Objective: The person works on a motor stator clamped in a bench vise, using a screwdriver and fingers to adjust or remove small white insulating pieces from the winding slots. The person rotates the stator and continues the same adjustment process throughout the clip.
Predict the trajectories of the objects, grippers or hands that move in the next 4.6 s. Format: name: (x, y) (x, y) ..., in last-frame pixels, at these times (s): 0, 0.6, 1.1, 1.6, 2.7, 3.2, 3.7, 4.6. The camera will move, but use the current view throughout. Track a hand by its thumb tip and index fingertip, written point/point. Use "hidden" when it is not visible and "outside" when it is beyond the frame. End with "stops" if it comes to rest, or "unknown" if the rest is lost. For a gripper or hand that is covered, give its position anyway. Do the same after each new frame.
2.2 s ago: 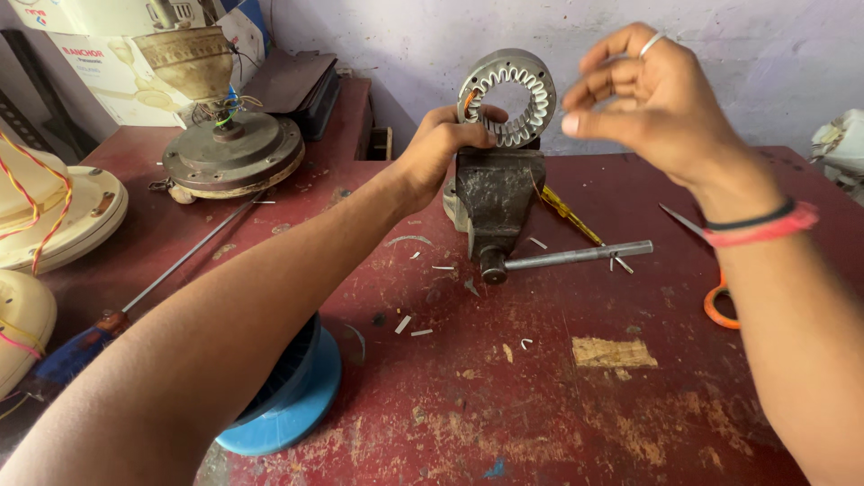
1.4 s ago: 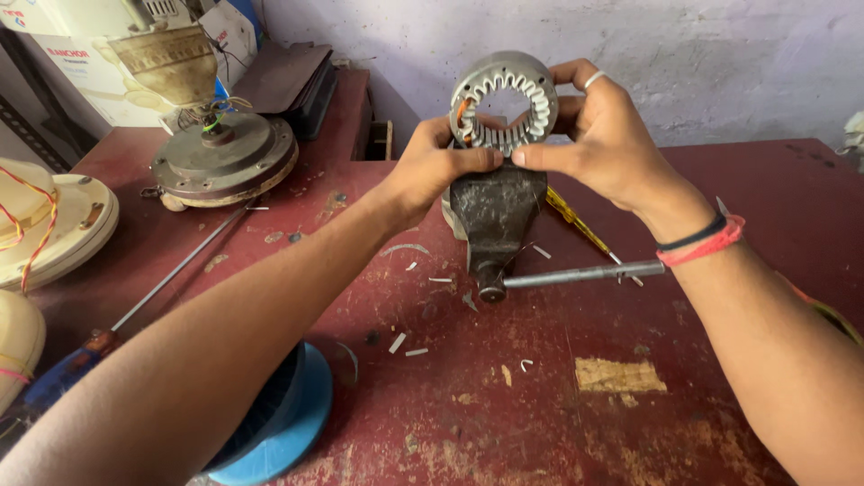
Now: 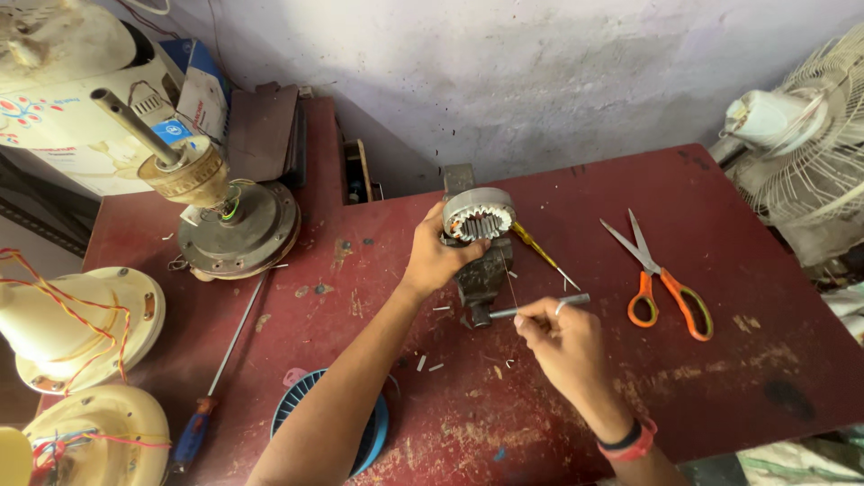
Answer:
thin copper wire: (512, 286) hidden hidden (509, 294) (533, 315) (531, 370) (510, 294) (500, 268)
right hand: (520, 319)/(517, 317) (519, 409)/(526, 389) (490, 248)/(503, 237) (522, 326)/(516, 329) (496, 243)/(505, 190) (503, 250)/(508, 237) (524, 336)/(528, 338) (494, 287)/(511, 270)

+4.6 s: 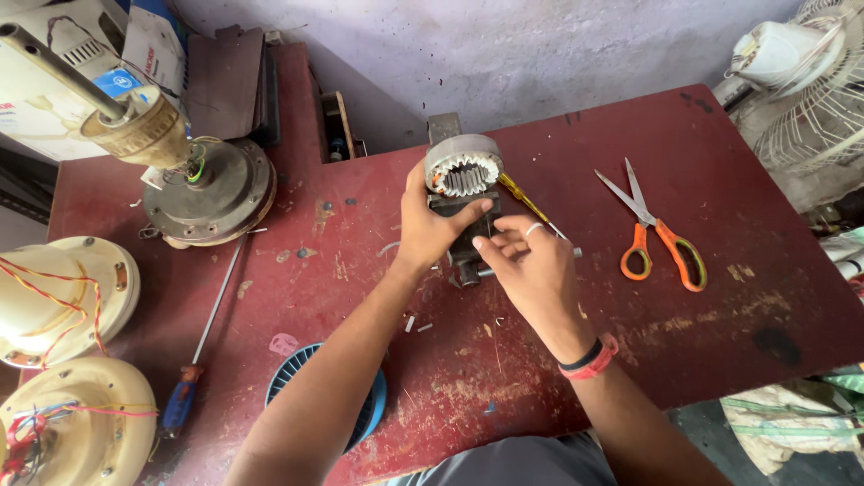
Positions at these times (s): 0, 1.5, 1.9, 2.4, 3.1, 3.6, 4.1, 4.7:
left hand: (487, 205)/(447, 157) (472, 194)/(459, 166) (472, 199)/(457, 167) (470, 198)/(453, 164) (443, 206)/(455, 163) (464, 202)/(457, 171) (474, 203)/(461, 171) (462, 197)/(456, 165)
right hand: (481, 242)/(498, 224) (483, 199)/(493, 182) (508, 234)/(514, 224) (492, 209)/(492, 196) (475, 186)/(476, 172) (465, 222)/(479, 211) (457, 234)/(471, 226) (478, 227)/(480, 233)

